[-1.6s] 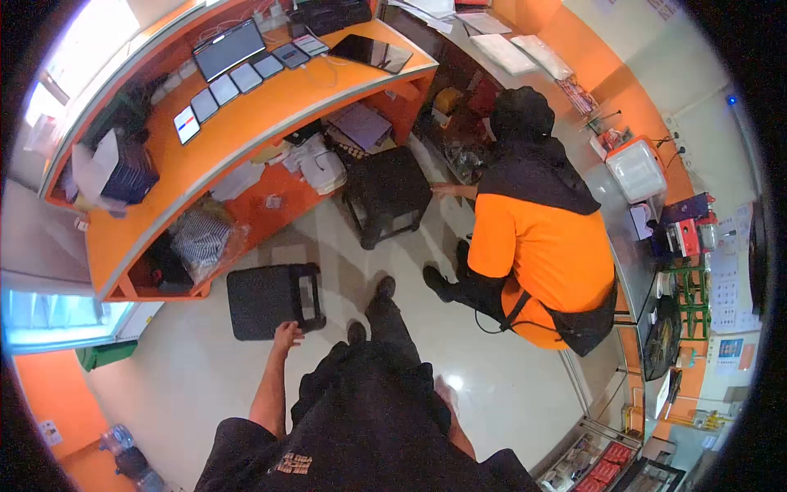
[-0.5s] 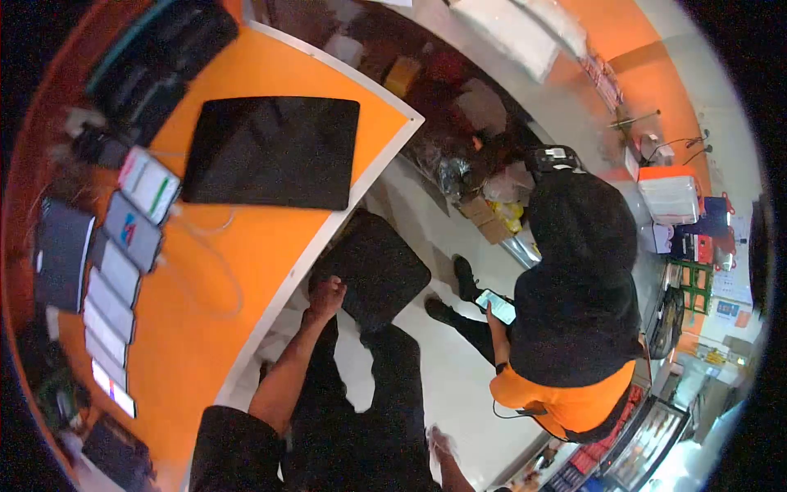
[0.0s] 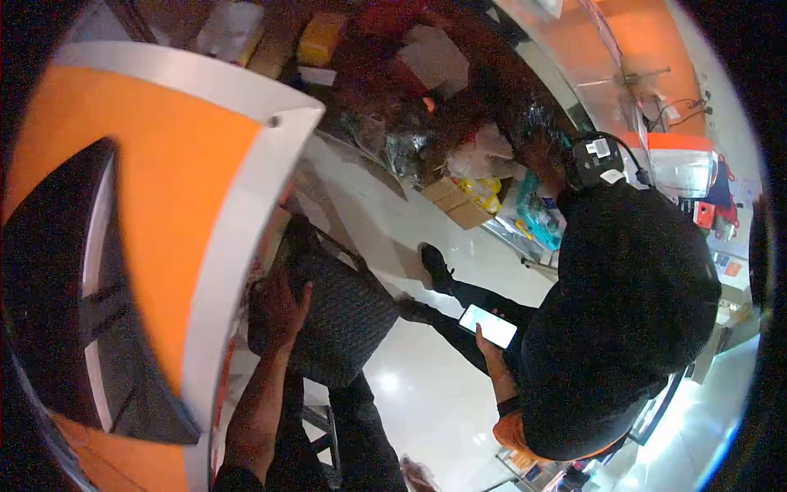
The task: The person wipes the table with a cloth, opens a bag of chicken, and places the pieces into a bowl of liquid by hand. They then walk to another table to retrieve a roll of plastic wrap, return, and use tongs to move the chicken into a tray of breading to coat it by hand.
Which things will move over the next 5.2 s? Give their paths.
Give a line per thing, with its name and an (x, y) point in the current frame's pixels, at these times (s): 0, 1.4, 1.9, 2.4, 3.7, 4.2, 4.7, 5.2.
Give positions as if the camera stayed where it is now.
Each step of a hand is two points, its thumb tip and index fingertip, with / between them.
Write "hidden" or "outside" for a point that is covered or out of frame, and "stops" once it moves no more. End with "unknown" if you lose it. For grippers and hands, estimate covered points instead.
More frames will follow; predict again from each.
black plastic stool: (330, 307) (328, 296) (322, 295) (338, 270) stops
yellow plastic packet: (481, 193) (481, 193) (481, 193) (481, 193) (488, 175) (487, 180) (496, 205) (496, 205)
left hand: (309, 282)/(283, 264) (295, 266)/(275, 248) (290, 270)/(270, 262) (371, 225)/(367, 209) (471, 195)/(471, 185) (472, 187)/(471, 180) (495, 138)/(493, 133) (515, 214)/(521, 200)
right hand: (403, 460)/(402, 462) (405, 436)/(396, 443) (408, 438)/(401, 448) (409, 407)/(402, 409) (442, 293)/(428, 295) (453, 293)/(441, 294) stops

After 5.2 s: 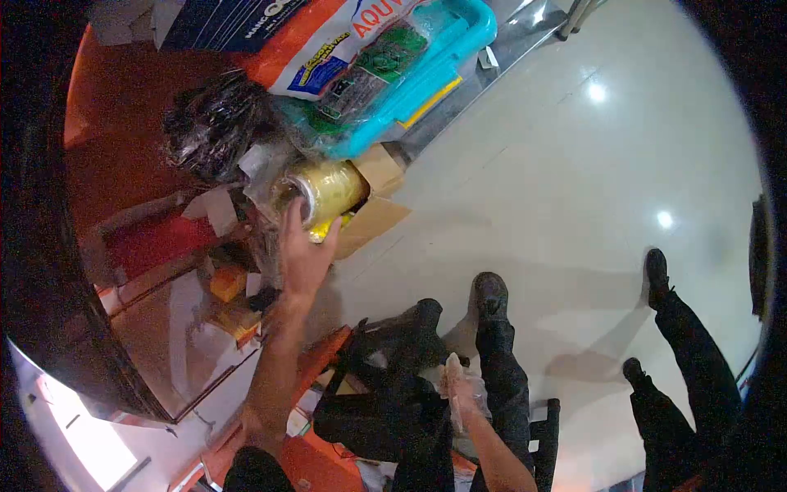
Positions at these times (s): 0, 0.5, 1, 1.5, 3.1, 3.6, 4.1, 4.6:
yellowish roll of plastic wrap: (323, 192) (313, 193) (270, 358) outside (665, 93) stops
left hand: (327, 211)/(296, 190) (302, 204)/(289, 198) (225, 398)/(221, 383) outside outside outside unknown
right hand: (454, 354)/(443, 371) (459, 357)/(452, 374) (464, 382)/(458, 377) (586, 460)/(584, 448) outside outside unknown

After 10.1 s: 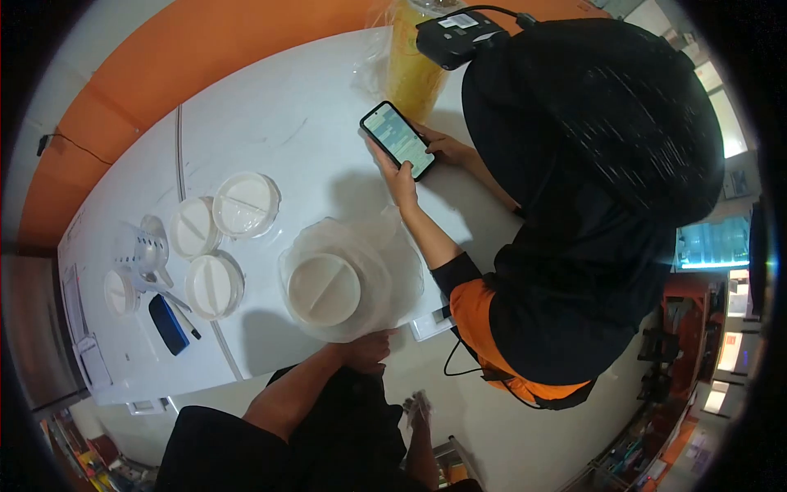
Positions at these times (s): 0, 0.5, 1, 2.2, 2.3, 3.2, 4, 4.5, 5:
left hand: (381, 365)/(377, 352) (379, 360)/(375, 349) (381, 356)/(373, 350) (355, 407)/(351, 400) (310, 445)/(307, 438) outside outside (133, 467)/(133, 465) outside
right hand: (420, 390)/(413, 393) (416, 381)/(409, 386) (413, 385)/(407, 389) (367, 402)/(367, 402) (335, 407)/(336, 407) (139, 415)/(142, 415) (100, 414)/(103, 414) (89, 441)/(91, 440) outside

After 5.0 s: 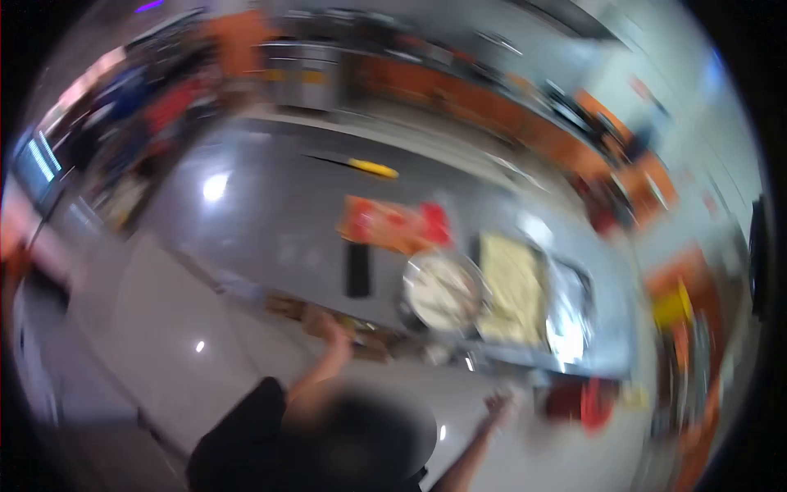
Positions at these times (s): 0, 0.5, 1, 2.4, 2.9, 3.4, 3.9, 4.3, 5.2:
left hand: (326, 317)/(335, 318) (367, 320)/(369, 319) (361, 321)/(355, 338) (355, 322)/(363, 334) (356, 325)/(363, 339) (360, 321)/(368, 332) (359, 323)/(364, 331) (363, 321)/(368, 328) (360, 323)/(370, 328)
right hand: (511, 392)/(505, 387) (509, 290)/(508, 285) (518, 282)/(518, 276) (489, 250)/(488, 244) (492, 269)/(492, 256) (487, 275)/(484, 261) (488, 265)/(487, 255) (501, 258)/(503, 253) (517, 303)/(523, 286)

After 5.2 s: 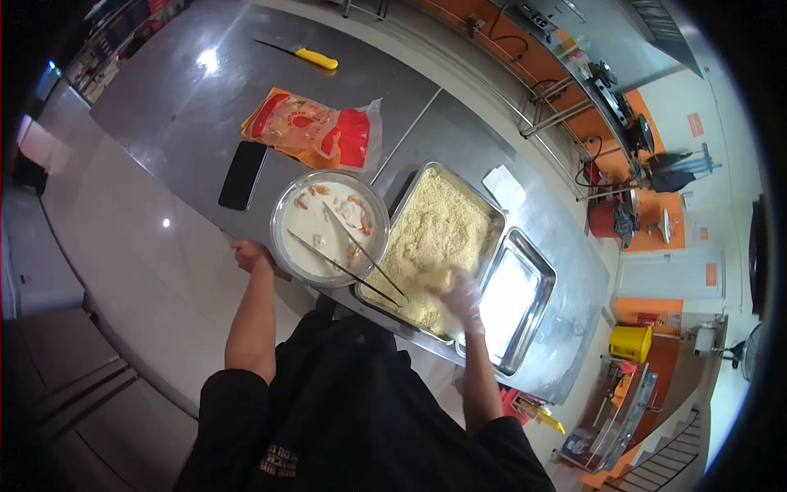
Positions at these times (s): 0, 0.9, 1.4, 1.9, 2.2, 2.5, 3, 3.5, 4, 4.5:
small breaded chicken piece: hidden hidden hidden hidden hidden hidden hidden (429, 266) (496, 309) (491, 329)
left hand: (231, 239)/(249, 246) (231, 240)/(251, 245) (232, 240)/(248, 245) (231, 239)/(247, 238) (235, 239)/(247, 242) (238, 240)/(244, 247) (243, 233)/(243, 242) (239, 238)/(244, 245) (239, 240)/(248, 245) (246, 236)/(244, 240)
right hand: (427, 281)/(447, 262) (457, 249)/(464, 235) (424, 190)/(431, 186) (408, 205)/(416, 191) (406, 212)/(421, 196) (429, 202)/(441, 193) (421, 197)/(431, 191) (424, 274)/(427, 260) (490, 307)/(492, 304) (435, 212)/(448, 198)

